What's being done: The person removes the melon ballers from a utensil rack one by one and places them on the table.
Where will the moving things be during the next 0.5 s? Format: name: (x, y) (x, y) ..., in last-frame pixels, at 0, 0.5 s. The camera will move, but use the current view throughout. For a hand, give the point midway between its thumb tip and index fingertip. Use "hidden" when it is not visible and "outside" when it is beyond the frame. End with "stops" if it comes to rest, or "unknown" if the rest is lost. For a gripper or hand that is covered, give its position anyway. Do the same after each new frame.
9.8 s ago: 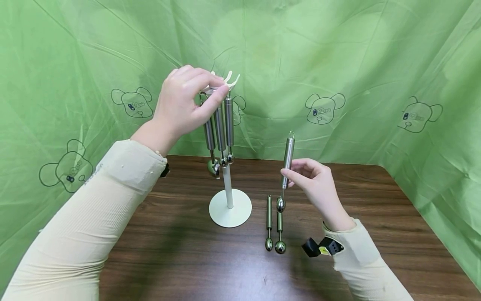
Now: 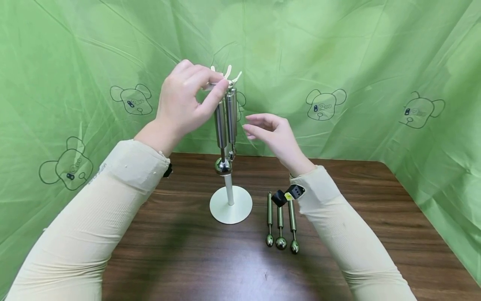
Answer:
right hand: (244, 122) (233, 119)

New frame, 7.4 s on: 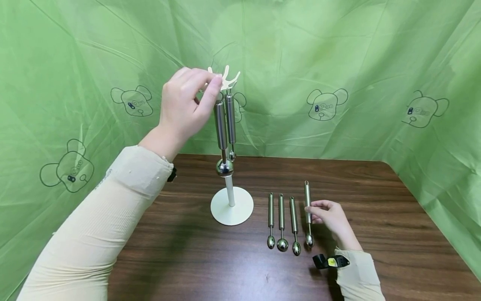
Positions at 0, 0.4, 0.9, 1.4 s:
right hand: (309, 209) (306, 213) (306, 216) (305, 218)

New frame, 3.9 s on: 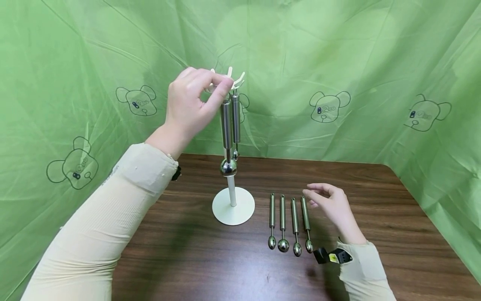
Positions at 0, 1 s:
right hand: (306, 189) (284, 163)

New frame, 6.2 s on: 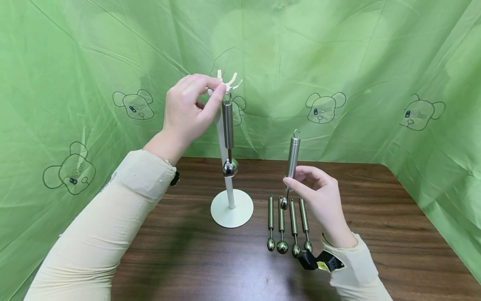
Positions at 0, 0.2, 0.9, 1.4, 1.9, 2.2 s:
steel melon baller with tiny scoop: (291, 170) (296, 176) (313, 188) (321, 196) (325, 203) (324, 206)
right hand: (289, 176) (295, 181) (311, 193) (320, 197) (324, 202) (323, 206)

